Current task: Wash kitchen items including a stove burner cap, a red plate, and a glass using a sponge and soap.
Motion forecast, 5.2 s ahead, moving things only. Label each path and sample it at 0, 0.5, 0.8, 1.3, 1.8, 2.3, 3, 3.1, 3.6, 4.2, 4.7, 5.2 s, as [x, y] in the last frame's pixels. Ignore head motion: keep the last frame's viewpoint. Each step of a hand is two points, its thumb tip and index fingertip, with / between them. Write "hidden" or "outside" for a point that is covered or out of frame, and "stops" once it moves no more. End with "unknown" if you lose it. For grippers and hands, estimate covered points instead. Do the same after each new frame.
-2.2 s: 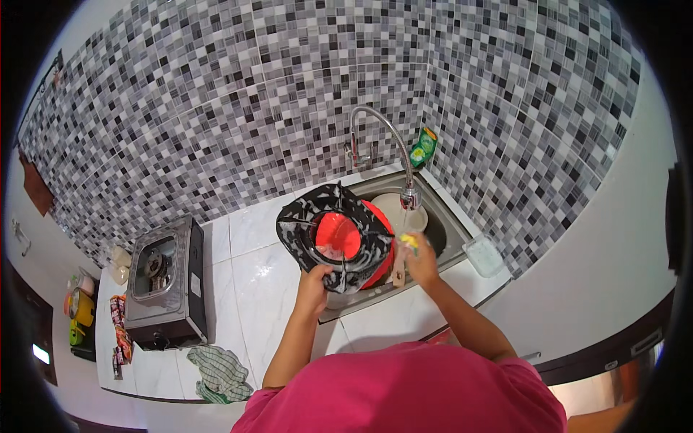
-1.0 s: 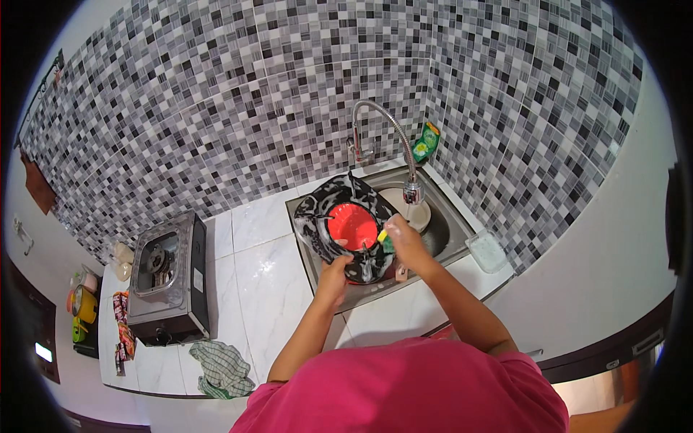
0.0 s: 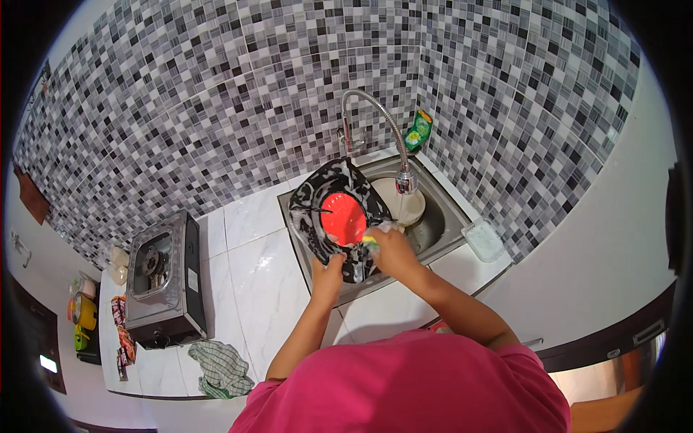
black stove burner grate: [340, 218] [327, 215] [330, 216] [325, 224] [336, 228] [333, 218] [334, 221] [333, 220] [331, 220] [338, 225] [348, 219] [331, 210]
yellow and green sponge: [371, 241] [366, 253] [374, 233] [400, 211] [377, 233] [365, 239] [376, 225] [375, 224] [370, 246] [413, 195] [387, 229] [359, 240]
left hand: [343, 257]/[338, 239] [332, 246]/[325, 232] [333, 246]/[329, 233] [315, 259]/[314, 243] [302, 229]/[324, 230] [349, 253]/[345, 241] [331, 254]/[328, 239] [332, 255]/[329, 239] [327, 253]/[324, 240] [322, 254]/[325, 241] [304, 220]/[335, 217] [349, 253]/[343, 238]
right hand: [375, 249]/[370, 233] [364, 259]/[364, 242] [377, 240]/[376, 222] [400, 216]/[402, 198] [373, 240]/[376, 229] [355, 242]/[367, 235] [375, 233]/[371, 218] [374, 233]/[372, 217] [373, 250]/[369, 236] [410, 192]/[414, 184] [377, 234]/[387, 226] [360, 239]/[366, 235]

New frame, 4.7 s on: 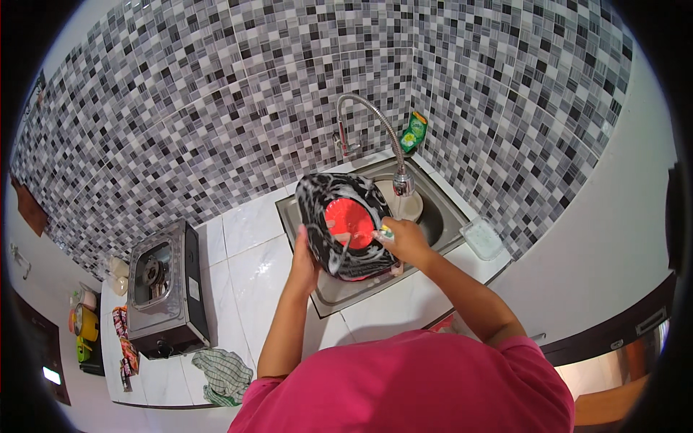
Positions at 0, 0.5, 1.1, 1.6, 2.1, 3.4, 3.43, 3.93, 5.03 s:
black stove burner grate: [346, 224] [330, 215] [327, 218] [322, 217] [326, 221] [335, 226] [335, 225] [322, 206] [329, 218]
yellow and green sponge: [386, 232] [359, 244] [357, 248] [371, 231] [374, 223] [375, 232] [375, 230] [351, 235] [364, 218]
left hand: [303, 226]/[334, 222] [349, 258]/[342, 243] [334, 258]/[329, 243] [326, 255]/[321, 239] [326, 260]/[323, 244] [311, 239]/[325, 237] [304, 235]/[324, 232] [345, 240]/[338, 229] [339, 260]/[334, 241]
right hand: [376, 237]/[386, 229] [359, 243]/[365, 239] [359, 252]/[364, 237] [367, 237]/[369, 223] [375, 228]/[375, 216] [370, 238]/[376, 225] [369, 238]/[376, 226] [352, 233]/[357, 231] [367, 227]/[369, 214]

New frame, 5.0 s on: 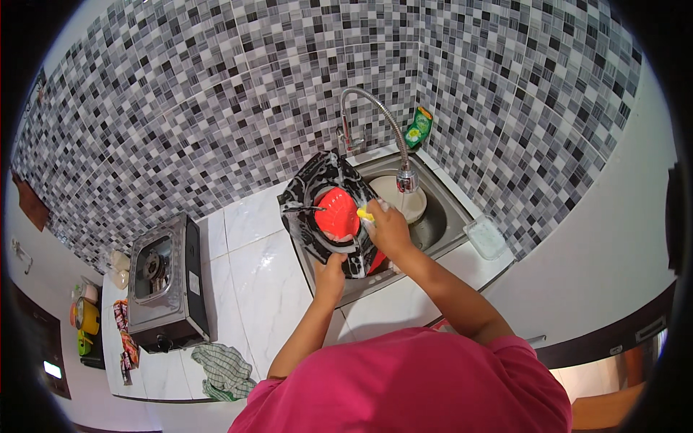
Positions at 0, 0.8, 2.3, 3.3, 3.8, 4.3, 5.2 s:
black stove burner grate: [330, 213] [327, 223] [334, 209] [327, 213] [344, 224] [339, 218] [333, 220]
yellow and green sponge: [366, 214] [362, 250] [387, 227] [398, 233] [392, 212] [387, 233] [396, 236]
left hand: [340, 257]/[335, 237] [327, 257]/[325, 243] [343, 250]/[335, 237] [313, 249]/[313, 231] [286, 226]/[316, 223] [341, 249]/[337, 239] [311, 247]/[318, 235]
right hand: [369, 223]/[371, 211] [363, 252]/[370, 238] [390, 209]/[381, 211] [405, 211]/[393, 215] [392, 202]/[387, 204] [391, 211]/[385, 217] [404, 205]/[392, 210]

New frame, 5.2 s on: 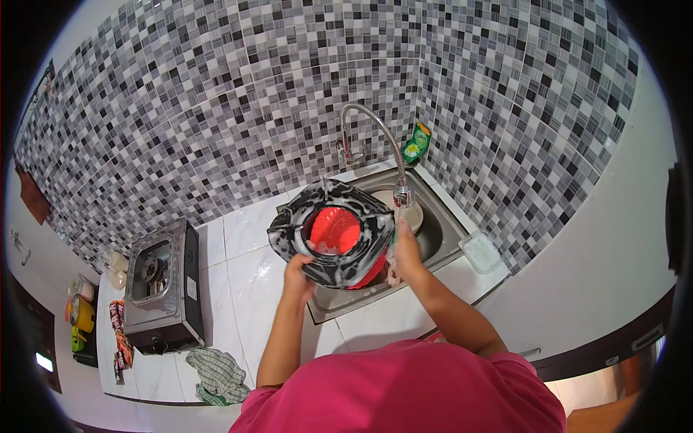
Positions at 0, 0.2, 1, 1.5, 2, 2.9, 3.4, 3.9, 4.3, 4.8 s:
black stove burner grate: [331, 232] [336, 240] [327, 235] [321, 230] [326, 216] [325, 222] [321, 217] [323, 214] [323, 230] [332, 226]
yellow and green sponge: [392, 249] [399, 227] [374, 259] [369, 256] [375, 229] [368, 247] [367, 244] [367, 251] [381, 224] [370, 239]
left hand: [308, 258]/[315, 246] [293, 253]/[308, 243] [323, 267]/[319, 257] [318, 266]/[311, 251] [338, 258]/[335, 245] [342, 262]/[343, 252] [338, 253]/[339, 246] [332, 252]/[330, 240] [296, 238]/[307, 230] [286, 232]/[324, 224]
right hand: [401, 219]/[390, 224] [402, 210]/[384, 218] [373, 240]/[374, 239] [370, 238]/[369, 238] [375, 237]/[378, 221] [366, 255]/[372, 240] [365, 253]/[371, 239] [364, 262]/[369, 248] [382, 232]/[385, 215] [368, 246]/[372, 236]

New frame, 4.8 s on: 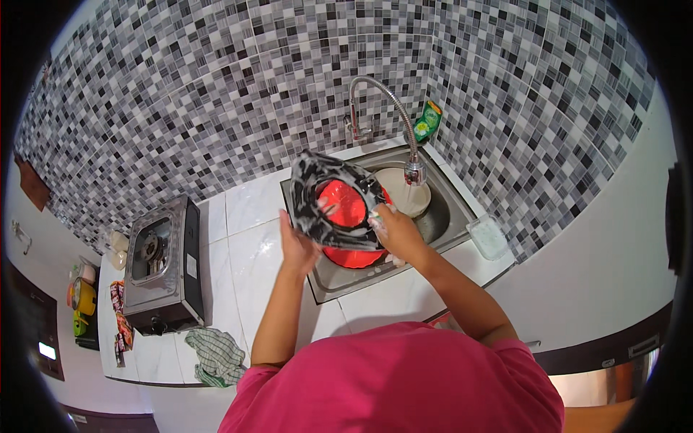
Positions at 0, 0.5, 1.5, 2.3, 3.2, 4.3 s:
black stove burner grate: [337, 202] [329, 196] [322, 193] [314, 193] [339, 209] [330, 188]
yellow and green sponge: [376, 218] [369, 223] [374, 233] [374, 210] [377, 216] [371, 224]
left hand: [289, 208]/[329, 201] [345, 232]/[335, 216] [340, 228]/[329, 211] [322, 224]/[319, 210] [291, 201]/[323, 203] [349, 225]/[352, 220]
right hand: [374, 224]/[378, 215] [366, 232]/[372, 220] [371, 240]/[377, 226] [374, 219]/[374, 206] [378, 224]/[380, 212] [368, 230]/[379, 220]

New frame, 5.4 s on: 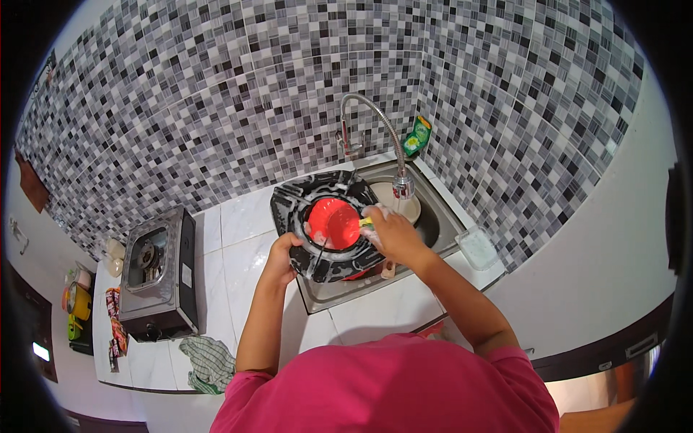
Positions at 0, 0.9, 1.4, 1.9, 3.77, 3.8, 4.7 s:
black stove burner grate: [329, 224] [329, 212] [332, 214] [330, 216] [310, 213] [312, 214] [332, 214]
yellow and green sponge: [366, 223] [369, 235] [393, 205] [367, 223] [367, 234] [369, 228] [345, 239]
left hand: [295, 240]/[309, 230] [341, 244]/[340, 230] [327, 249]/[327, 237] [326, 253]/[327, 244] [311, 245]/[312, 234] [311, 246]/[311, 233] [322, 246]/[324, 244]
right hand: [368, 232]/[373, 215] [362, 236]/[370, 228] [390, 210]/[395, 202] [375, 234]/[367, 219] [368, 245]/[372, 232] [370, 238]/[374, 225] [356, 243]/[348, 232]

